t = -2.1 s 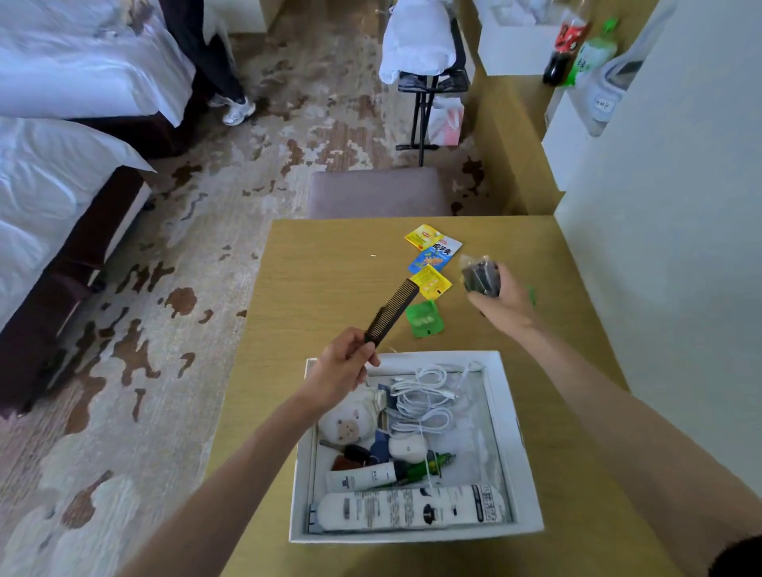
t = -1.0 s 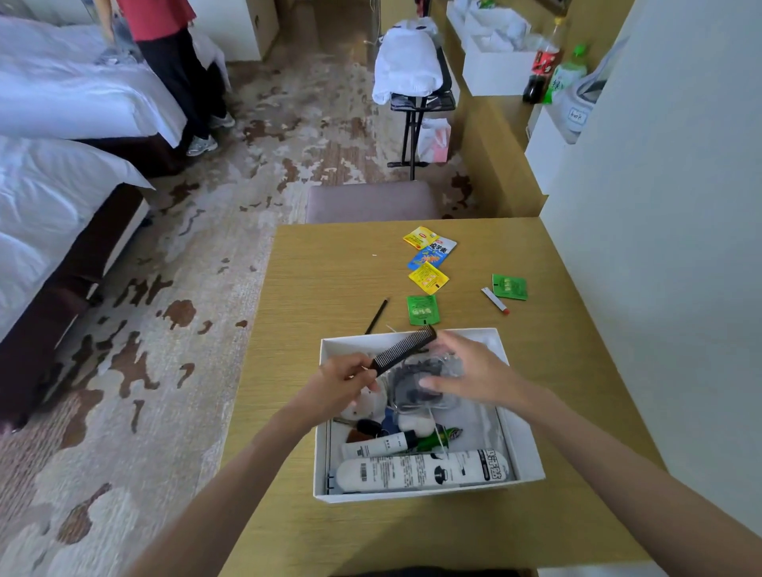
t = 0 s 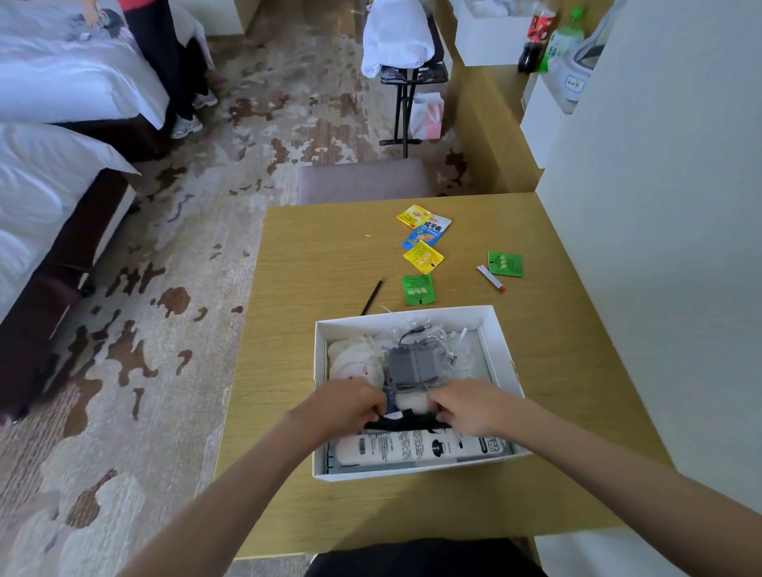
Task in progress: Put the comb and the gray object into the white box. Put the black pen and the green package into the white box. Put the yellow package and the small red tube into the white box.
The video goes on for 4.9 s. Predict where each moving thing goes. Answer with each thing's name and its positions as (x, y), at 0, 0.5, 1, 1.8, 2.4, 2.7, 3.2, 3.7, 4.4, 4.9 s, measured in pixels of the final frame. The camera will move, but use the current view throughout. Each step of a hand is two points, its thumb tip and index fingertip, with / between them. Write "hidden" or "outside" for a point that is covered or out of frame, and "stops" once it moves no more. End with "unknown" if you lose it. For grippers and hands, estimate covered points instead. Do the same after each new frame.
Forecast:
black pen: (371, 297) (371, 297) (368, 304) (418, 249) (424, 378) (412, 385) (427, 402) (419, 396) stops
green tea packet: (418, 289) (418, 289) (418, 285) (465, 278) (484, 377) (476, 404) (484, 430) (487, 439) stops
long white case with printed label: (419, 446) (419, 446) (419, 446) (419, 446) (419, 446) (429, 438) (431, 428) (418, 426) stops
left hand: (376, 410)/(381, 408) (383, 312)/(394, 318) (377, 288)/(364, 283) (411, 266)/(410, 265) (411, 385)/(415, 387) (398, 393)/(403, 396) (411, 397)/(413, 392) (384, 411)/(375, 400) (380, 272)/(384, 263) (409, 272)/(417, 251)
right hand: (438, 413)/(439, 411) (453, 318)/(446, 312) (427, 289)/(419, 266) (465, 268)/(470, 274) (488, 379)/(486, 363) (478, 391)/(476, 383) (500, 398)/(491, 395) (457, 416)/(455, 406) (492, 267)/(487, 269) (492, 283)/(495, 288)

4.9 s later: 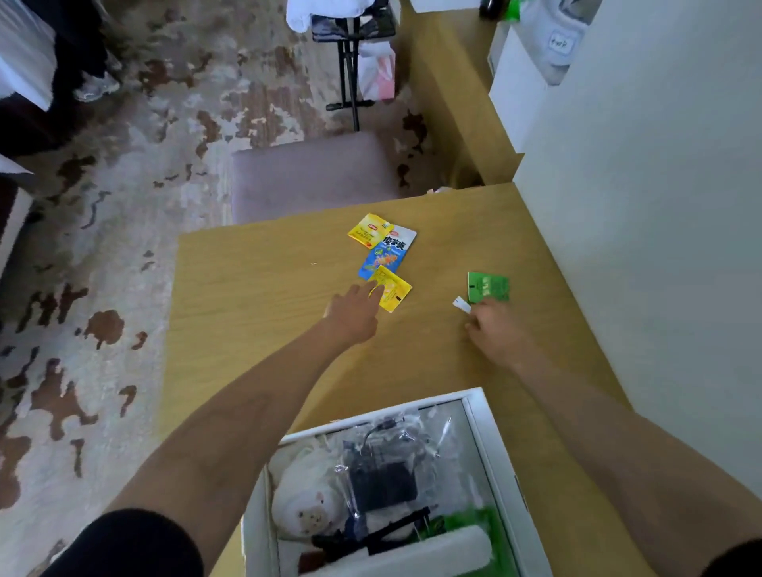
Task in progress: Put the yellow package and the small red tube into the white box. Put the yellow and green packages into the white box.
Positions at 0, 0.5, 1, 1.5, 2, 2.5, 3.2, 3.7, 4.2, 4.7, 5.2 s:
yellow Lipton tea packet: (391, 289) (388, 326) (354, 363) (373, 505) (488, 470) (472, 510) (477, 531) stops
small red and white tube: (467, 309) (484, 321) (472, 454) (446, 498) (441, 489) stops
yellow Lipton tea packet: (370, 230) (370, 230) (370, 230) (370, 230) (370, 230) (370, 230) (370, 230) (372, 228) (370, 245) (407, 306) (387, 454)
green tea packet: (487, 287) (487, 287) (487, 287) (487, 287) (487, 287) (487, 287) (487, 287) (484, 289) (470, 291) (485, 305) (429, 459)
long white case with printed label: (411, 559) (411, 559) (411, 559) (411, 559) (406, 561) (408, 575) (390, 566) stops
left hand: (370, 315)/(379, 283) (390, 335)/(382, 318) (336, 361)/(340, 364) (345, 516)/(351, 537) (415, 568)/(410, 525) (411, 576)/(416, 545) (389, 365)/(411, 355) (381, 253)/(378, 242) (369, 248)/(352, 234) (407, 313)/(408, 307) (384, 480)/(403, 501)
right hand: (474, 321)/(478, 324) (480, 318)/(482, 313) (464, 468)/(463, 456) (435, 529)/(425, 503) (503, 475)/(491, 478) (469, 510)/(464, 514) (508, 335)/(502, 326) (483, 301)/(490, 276) (469, 290)/(472, 286) (500, 306)/(495, 312) (442, 464)/(446, 457)

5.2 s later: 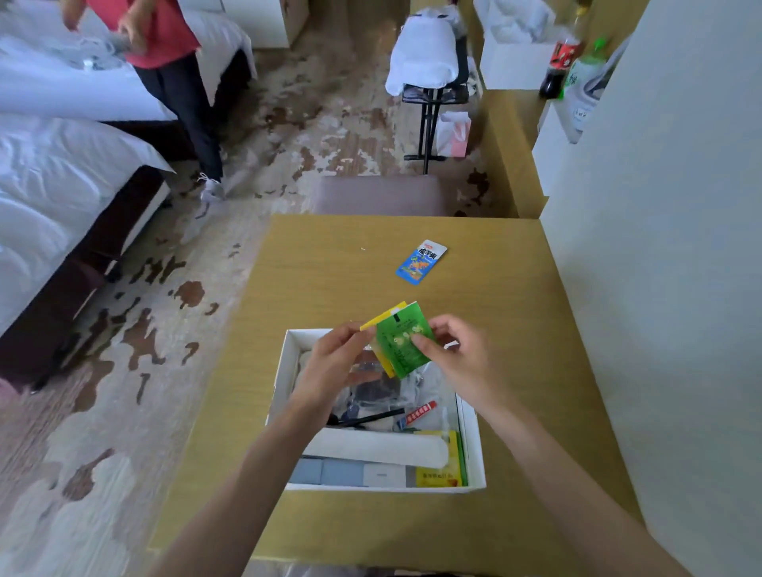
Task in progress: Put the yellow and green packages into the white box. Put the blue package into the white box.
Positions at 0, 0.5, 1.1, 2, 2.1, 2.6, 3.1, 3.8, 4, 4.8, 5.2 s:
yellow Lipton tea packet: (380, 333) (391, 370) (407, 415) (434, 434) (434, 434) (434, 434) (434, 434) (434, 434) (434, 434) (434, 434) hidden
green tea packet: (406, 339) (414, 383) (430, 421) (443, 458) stops
blue snack packet: (421, 262) (421, 262) (421, 262) (421, 262) (421, 262) (421, 262) (430, 273) (456, 305) (464, 307) (431, 282) (373, 337)
white box: (375, 410) (375, 410) (375, 410) (375, 410) (375, 410) (375, 410) (375, 410) (380, 421) (380, 407) (384, 324) (387, 328)
long white case with printed label: (367, 446) (367, 446) (379, 456) (368, 450) stops
left hand: (374, 329)/(381, 337) (383, 388)/(390, 374) (380, 455)/(393, 438) (378, 387)/(385, 385) (367, 352)/(375, 352) (360, 297)/(368, 302) (365, 309)/(369, 315) (378, 324)/(378, 327) (379, 312)/(377, 315) (332, 298)/(322, 266) (293, 340)/(290, 339)
right hand: (413, 336)/(416, 333) (418, 380)/(419, 377) (428, 413)/(430, 405) (436, 388)/(427, 385) (440, 366)/(430, 356) (420, 286)/(418, 277) (421, 288)/(425, 278) (445, 319)/(459, 293) (462, 312)/(465, 300) (437, 280)/(431, 262) (372, 338)/(370, 323)

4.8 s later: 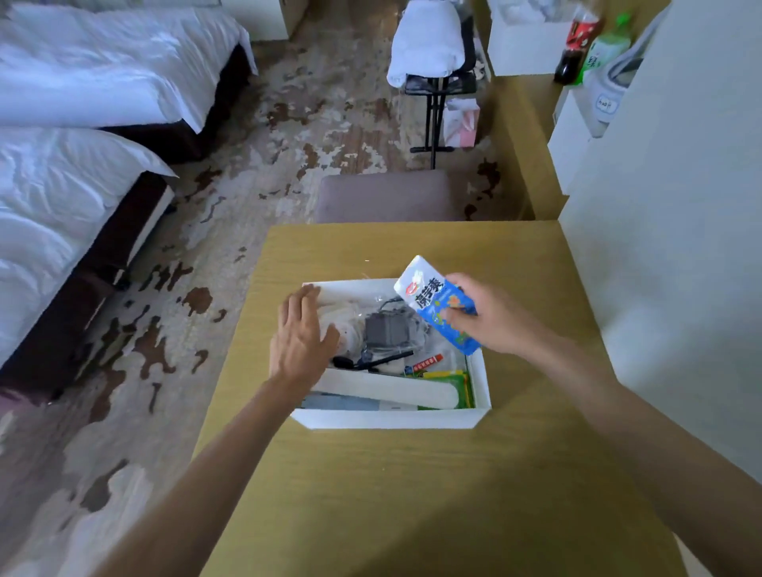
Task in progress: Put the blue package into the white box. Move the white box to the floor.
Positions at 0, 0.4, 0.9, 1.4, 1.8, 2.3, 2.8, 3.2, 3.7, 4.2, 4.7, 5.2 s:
blue snack packet: (438, 305) (374, 366) outside stops
white box: (388, 353) (389, 357) (383, 358) (367, 372) (202, 408) outside outside outside outside outside outside outside
left hand: (328, 328)/(316, 293) (289, 375)/(286, 373) (303, 352)/(296, 342) (276, 380)/(271, 361) (97, 472)/(92, 458) outside outside outside unknown
right hand: (445, 308)/(438, 287) (375, 372)/(373, 352) (469, 359)/(487, 356) (460, 371)/(459, 385) (302, 367)/(310, 374) outside outside outside outside outside outside outside

